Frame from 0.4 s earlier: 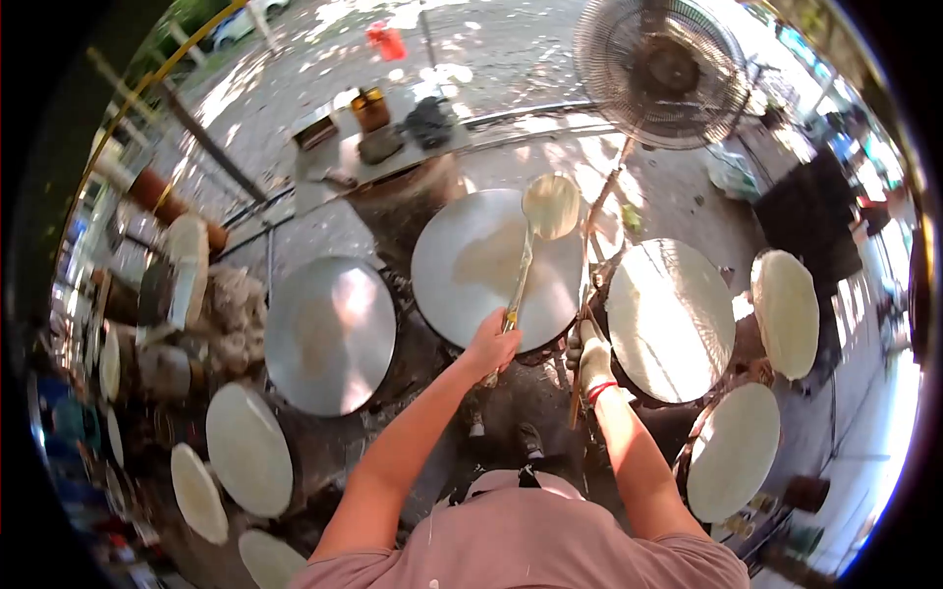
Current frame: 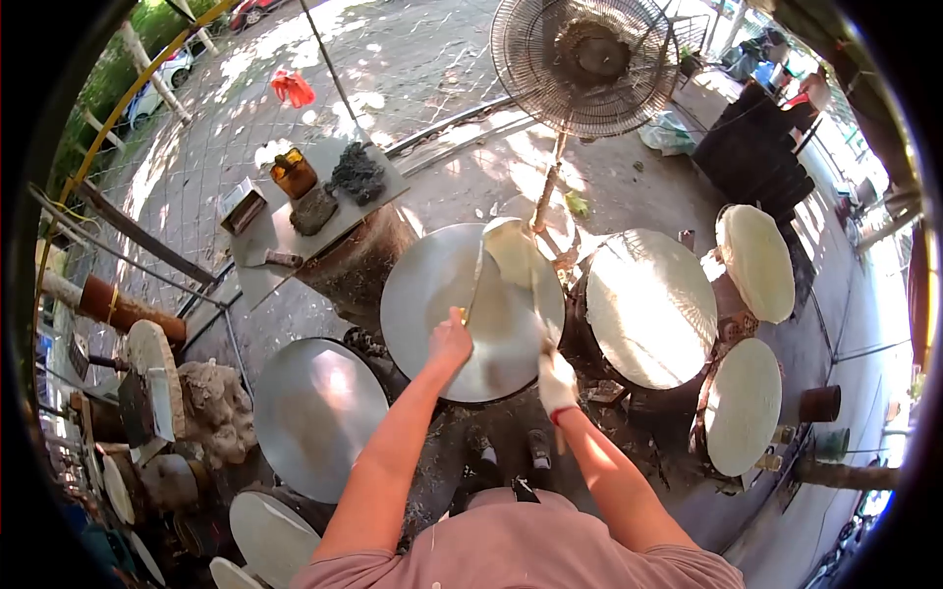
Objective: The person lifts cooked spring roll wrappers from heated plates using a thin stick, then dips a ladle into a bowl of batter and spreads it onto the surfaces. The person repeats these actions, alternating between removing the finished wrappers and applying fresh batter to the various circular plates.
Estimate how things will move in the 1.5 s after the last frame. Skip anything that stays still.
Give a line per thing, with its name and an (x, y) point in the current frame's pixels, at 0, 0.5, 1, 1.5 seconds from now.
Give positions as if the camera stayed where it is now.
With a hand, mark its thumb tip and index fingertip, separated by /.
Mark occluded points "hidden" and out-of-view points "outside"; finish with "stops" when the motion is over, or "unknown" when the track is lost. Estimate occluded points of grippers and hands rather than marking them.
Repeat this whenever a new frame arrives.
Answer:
long-handled metal ladle: (480, 265) (424, 261) (405, 291) (374, 334)
wooden batter spreader stick: (541, 321) (524, 312) (472, 300) (503, 300)
left hand: (461, 329)/(458, 317) (407, 324)/(400, 318) (365, 359)/(369, 329) (345, 408)/(345, 384)
right hand: (544, 358)/(551, 347) (526, 335)/(519, 343) (486, 331)/(484, 329) (512, 319)/(510, 313)

